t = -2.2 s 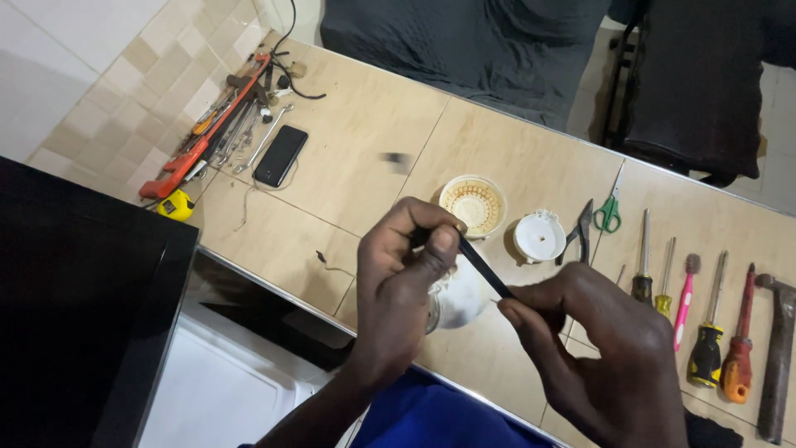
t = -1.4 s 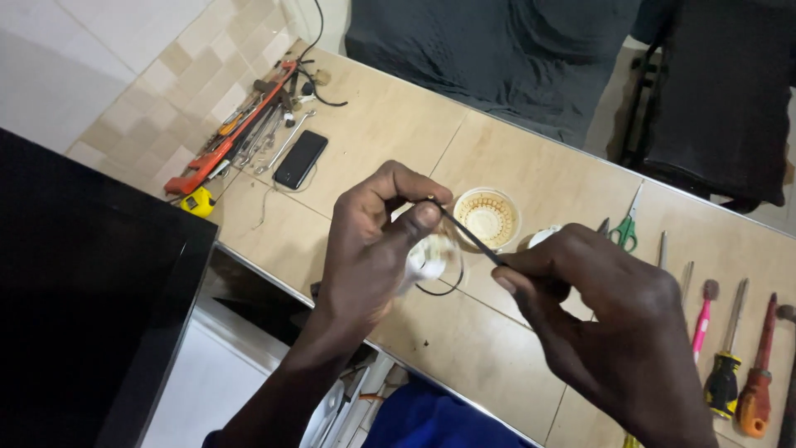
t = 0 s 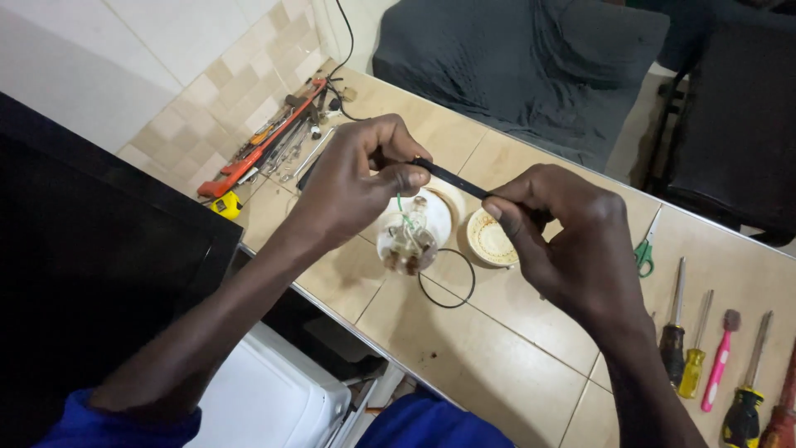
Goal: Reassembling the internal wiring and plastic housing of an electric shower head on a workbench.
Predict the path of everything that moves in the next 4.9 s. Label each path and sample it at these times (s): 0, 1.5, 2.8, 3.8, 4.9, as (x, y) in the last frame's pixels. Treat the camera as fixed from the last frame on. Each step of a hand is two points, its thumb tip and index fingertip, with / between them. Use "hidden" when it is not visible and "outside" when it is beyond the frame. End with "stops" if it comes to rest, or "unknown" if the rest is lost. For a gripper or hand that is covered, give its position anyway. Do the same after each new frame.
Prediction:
white plastic shower head housing with wires: (414, 233) (436, 210) (449, 245) (425, 292) (404, 241)
strip of black electrical tape: (453, 179) (474, 201) (474, 188) (487, 176) (489, 154)
left hand: (430, 174)/(423, 171) (428, 174)/(445, 163) (436, 149)/(432, 153) (417, 205)/(450, 196) (403, 148)/(446, 138)
right hand: (488, 205)/(491, 213) (522, 244)/(518, 264) (539, 238)/(529, 242) (554, 155)/(558, 162) (574, 164)/(568, 184)

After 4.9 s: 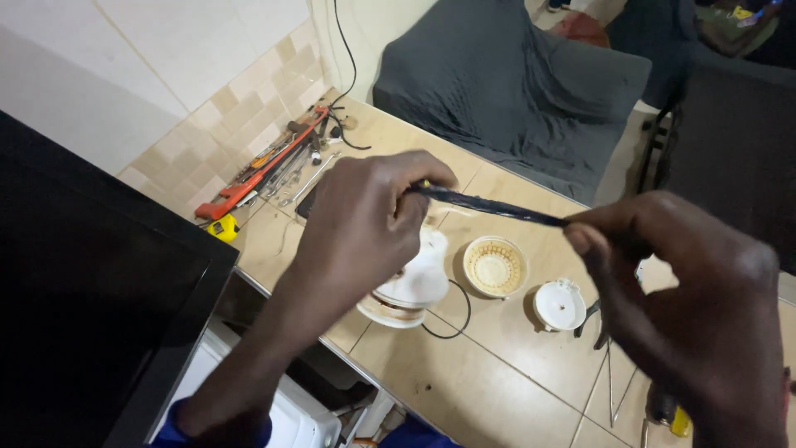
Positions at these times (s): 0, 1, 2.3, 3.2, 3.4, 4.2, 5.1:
white plastic shower head housing with wires: (410, 286) (425, 252) (396, 347) (363, 320) (381, 318) (380, 323) (378, 338)
strip of black electrical tape: (495, 208) (436, 228) (468, 252) (509, 245) (484, 244) (497, 243) (469, 248)
left hand: (412, 196)/(453, 189) (423, 153)/(380, 178) (417, 256)/(416, 250) (437, 235)/(449, 237) (422, 216)/(425, 218) (422, 227)/(414, 235) (409, 259)/(414, 253)
right hand: (576, 223)/(569, 241) (466, 285)/(469, 283) (536, 261)/(530, 282) (569, 252)/(564, 256) (551, 263)/(545, 273) (574, 240)/(571, 250) (551, 240)/(546, 249)

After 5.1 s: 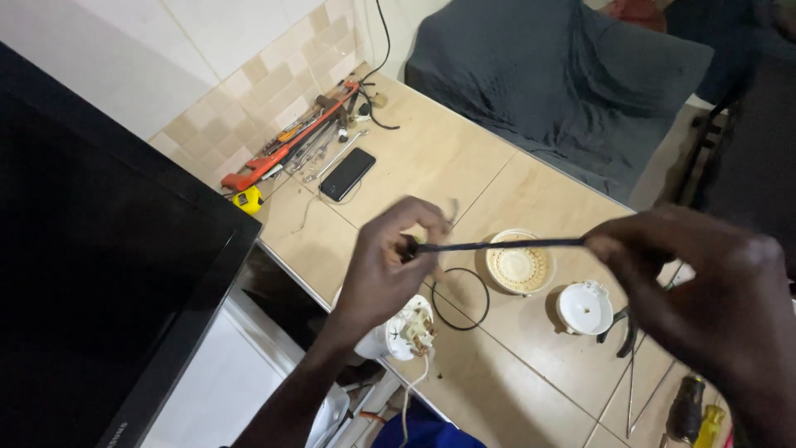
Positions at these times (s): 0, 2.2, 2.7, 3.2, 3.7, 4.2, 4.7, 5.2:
white plastic shower head housing with wires: (396, 331) (380, 323) (420, 306) (449, 296) (529, 329) (545, 387) (548, 395) (537, 371)
strip of black electrical tape: (500, 245) (483, 311) (517, 324) (444, 335) (420, 326) (509, 323) (591, 309) (625, 325)
left hand: (433, 251)/(440, 246) (382, 202)/(399, 222) (429, 262)/(437, 217) (443, 245)/(431, 250) (519, 271)/(527, 257) (559, 307)/(560, 313) (571, 313)/(585, 304) (607, 330)/(622, 332)
right hand: (594, 244)/(587, 253) (569, 397)/(558, 367) unknown

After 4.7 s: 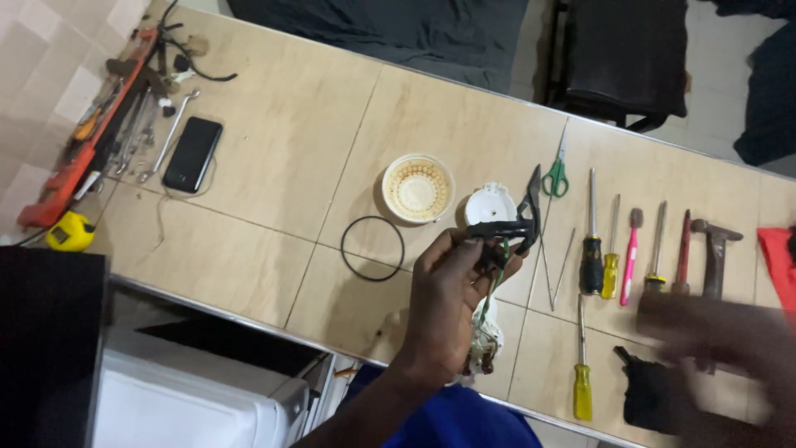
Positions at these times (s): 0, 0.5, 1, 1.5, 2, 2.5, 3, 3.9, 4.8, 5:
white plastic shower head housing with wires: (483, 336) (464, 319) (473, 315) (494, 295) (510, 313) (503, 326) (505, 309) (479, 299) (500, 256) (500, 256)
strip of black electrical tape: (500, 230) (536, 239) (535, 230) (558, 242) (571, 250) (540, 242) (513, 218) (472, 221) (384, 123) (368, 107)
left hand: (482, 243)/(494, 225) (520, 251)/(534, 245) (522, 248)/(534, 243) (543, 270)/(541, 251) (543, 278)/(554, 274) (511, 251)/(516, 251) (493, 226)/(496, 226) (443, 185)/(450, 187) (372, 69)/(372, 71) (311, 68)/(319, 55)
right hand: (594, 334)/(582, 292) (543, 273)/(551, 256) (550, 260)/(562, 251) (559, 274)/(559, 271) (567, 286)/(569, 290) (556, 283)/(560, 282) (569, 265)/(570, 262) (509, 279)/(509, 287) (421, 170)/(422, 115) (418, 149)/(413, 140)

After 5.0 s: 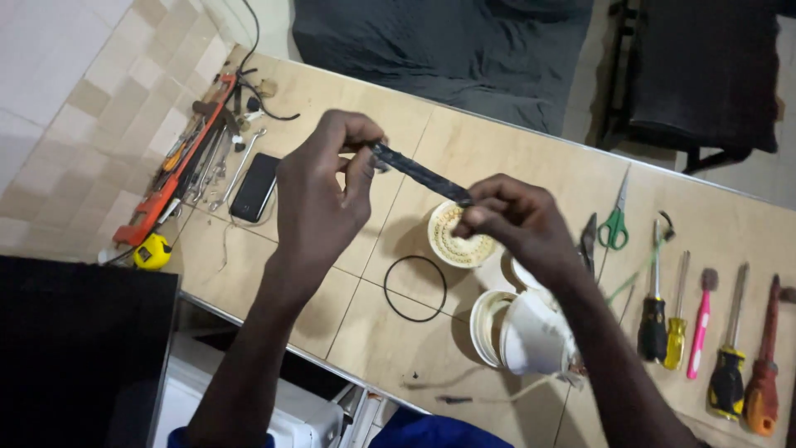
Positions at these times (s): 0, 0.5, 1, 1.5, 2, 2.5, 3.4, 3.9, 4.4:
white plastic shower head housing with wires: (529, 333) (529, 333) (529, 333) (529, 333) (603, 337) (614, 395) (610, 408) (578, 400) (561, 390)
strip of black electrical tape: (420, 174) (439, 157) (442, 170) (434, 177) stops
left hand: (371, 147)/(379, 138) (387, 179)/(397, 170) (384, 221)/(403, 194) (416, 274)/(425, 270) (583, 361)/(554, 317) (565, 415)/(560, 351) (523, 376)/(521, 345) (506, 371)/(509, 342) (486, 357)/(492, 340)
right hand: (467, 215)/(462, 203) (480, 142)/(483, 146) (484, 144)/(502, 144) (667, 230)/(663, 234) (618, 364)/(644, 345) (677, 396)/(683, 382) (725, 355)/(724, 344) (700, 348)/(691, 332) (678, 339)/(668, 334)

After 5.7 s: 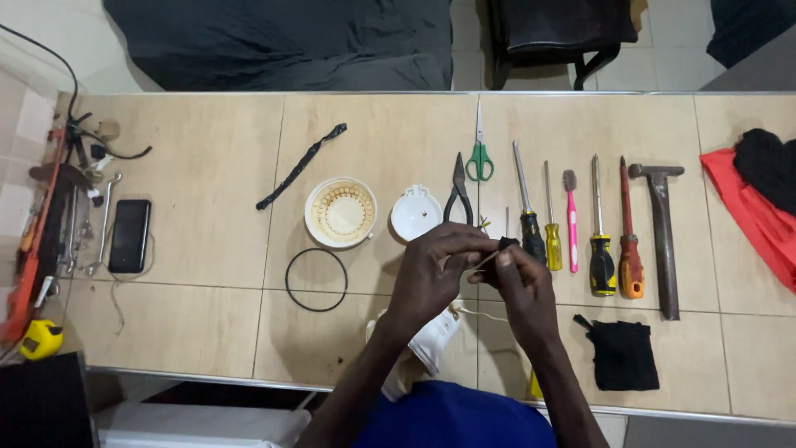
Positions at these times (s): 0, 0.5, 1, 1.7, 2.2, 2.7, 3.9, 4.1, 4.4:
white plastic shower head housing with wires: (423, 342) (414, 350) (412, 354) (411, 344) (410, 347) (410, 348) (369, 330) (368, 334) (361, 347)
left hand: (476, 249)/(495, 240) (462, 263)/(454, 231) (461, 274)/(467, 271) (449, 270)/(438, 265) (445, 249)/(452, 238) (475, 242)/(477, 235) (478, 285)/(489, 293) (476, 285)/(485, 279) (481, 299)/(486, 276)
right hand: (496, 253)/(479, 248) (471, 274)/(470, 253) (468, 253)/(469, 246) (461, 257)/(460, 248) (459, 262)/(456, 250) (469, 270)/(466, 258) (497, 280)/(485, 296) (494, 278)/(493, 284) (486, 284)/(492, 292)

